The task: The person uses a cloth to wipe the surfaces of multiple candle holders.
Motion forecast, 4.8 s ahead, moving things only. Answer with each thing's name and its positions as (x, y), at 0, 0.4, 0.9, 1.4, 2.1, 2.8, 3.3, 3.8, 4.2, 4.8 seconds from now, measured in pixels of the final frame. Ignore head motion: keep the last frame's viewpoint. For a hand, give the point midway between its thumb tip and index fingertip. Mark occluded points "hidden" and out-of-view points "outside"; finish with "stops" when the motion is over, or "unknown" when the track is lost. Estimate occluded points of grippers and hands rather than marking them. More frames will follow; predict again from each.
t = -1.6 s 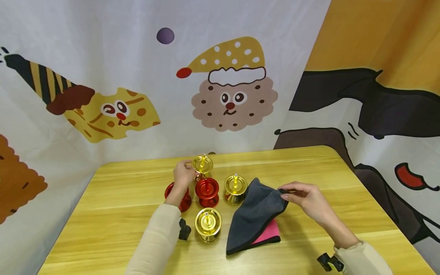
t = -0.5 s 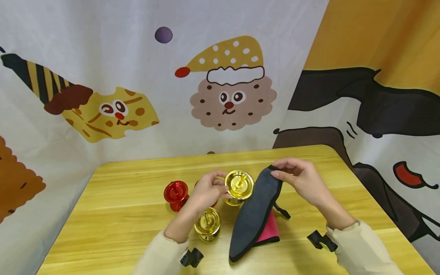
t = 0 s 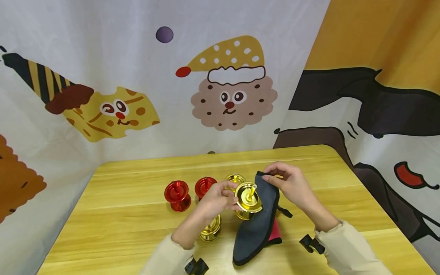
right hand: (265, 176) (261, 184) (260, 190) (253, 196) (253, 196) (256, 193) (261, 186) (253, 193) (255, 193) (263, 188)

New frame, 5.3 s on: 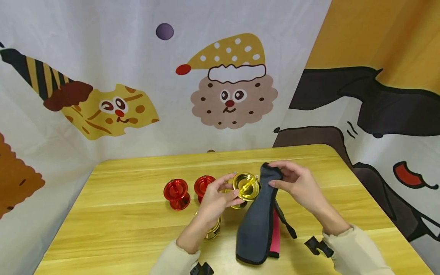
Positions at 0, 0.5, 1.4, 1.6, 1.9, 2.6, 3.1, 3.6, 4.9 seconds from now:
gold candle holder: (245, 188) (244, 186) (245, 193) (243, 190) (247, 201) (246, 196) (246, 198) (245, 190) (241, 184)
gray and pink cloth: (261, 218) (257, 220) (258, 225) (255, 226) (258, 228) (258, 226) (256, 228) (255, 228) (257, 216)
left hand: (240, 184) (239, 183) (242, 187) (240, 186) (246, 192) (241, 189) (241, 194) (240, 191) (234, 178)
right hand: (270, 176) (261, 187) (257, 189) (256, 193) (259, 193) (258, 190) (258, 194) (259, 191) (269, 181)

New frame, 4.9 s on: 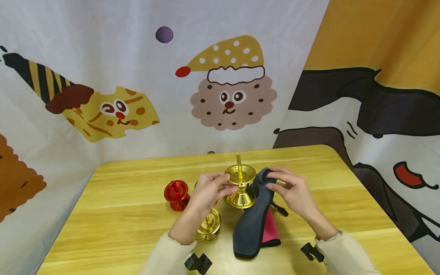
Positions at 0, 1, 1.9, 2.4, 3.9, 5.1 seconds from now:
gold candle holder: (241, 185) (248, 186) (247, 188) (245, 191) (244, 189) (247, 191)
left hand: (233, 178) (248, 188) (247, 190) stops
right hand: (269, 182) (264, 182) (261, 184) stops

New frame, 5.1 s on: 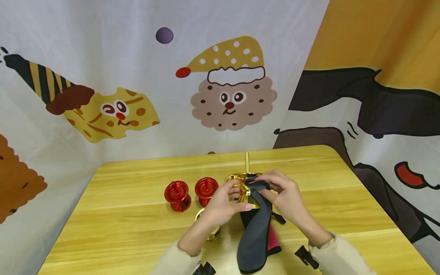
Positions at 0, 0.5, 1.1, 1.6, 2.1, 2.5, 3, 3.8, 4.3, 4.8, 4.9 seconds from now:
gold candle holder: (247, 192) (251, 193) (244, 194) (213, 162) (198, 157) (204, 164) stops
left hand: (249, 193) (244, 191) (236, 180) (204, 155) (190, 151) (197, 158) (198, 166) (188, 158) (164, 171) (169, 193) (168, 194)
right hand: (259, 185) (264, 186) (259, 188) (274, 180) (279, 181) (278, 183) (277, 187) stops

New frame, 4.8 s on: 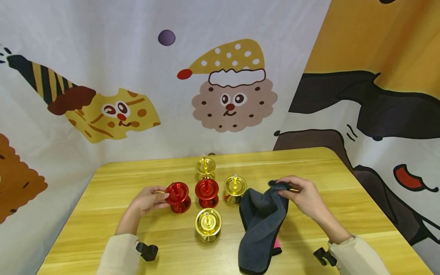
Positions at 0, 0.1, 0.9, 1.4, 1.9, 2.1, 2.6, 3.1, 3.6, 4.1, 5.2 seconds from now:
red candle holder: (178, 197) (177, 198) (175, 182) (219, 181) (244, 192) (242, 192) (243, 192) (245, 193) (245, 193) stops
left hand: (169, 194) (169, 195) (164, 175) (211, 174) (240, 189) (240, 189) (241, 189) (243, 190) (245, 192) stops
right hand: (279, 189) (279, 189) (278, 187) (274, 182) (266, 177) (260, 179) (254, 191) (252, 194) (253, 193) (264, 189) (255, 194)

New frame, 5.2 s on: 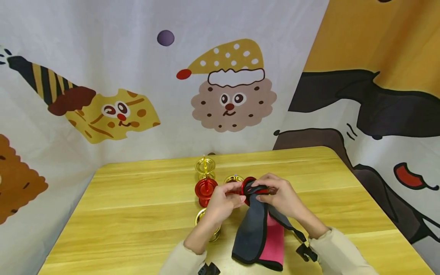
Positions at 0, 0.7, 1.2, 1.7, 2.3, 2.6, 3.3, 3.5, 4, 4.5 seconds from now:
left hand: (247, 191) (240, 191) (239, 186) (245, 194) (242, 195) (242, 196) (240, 189) (240, 190) (240, 188) (244, 197)
right hand: (255, 193) (268, 180) (259, 187) (263, 192) (260, 195) (259, 192) (257, 190) (257, 191) (257, 191) (260, 194)

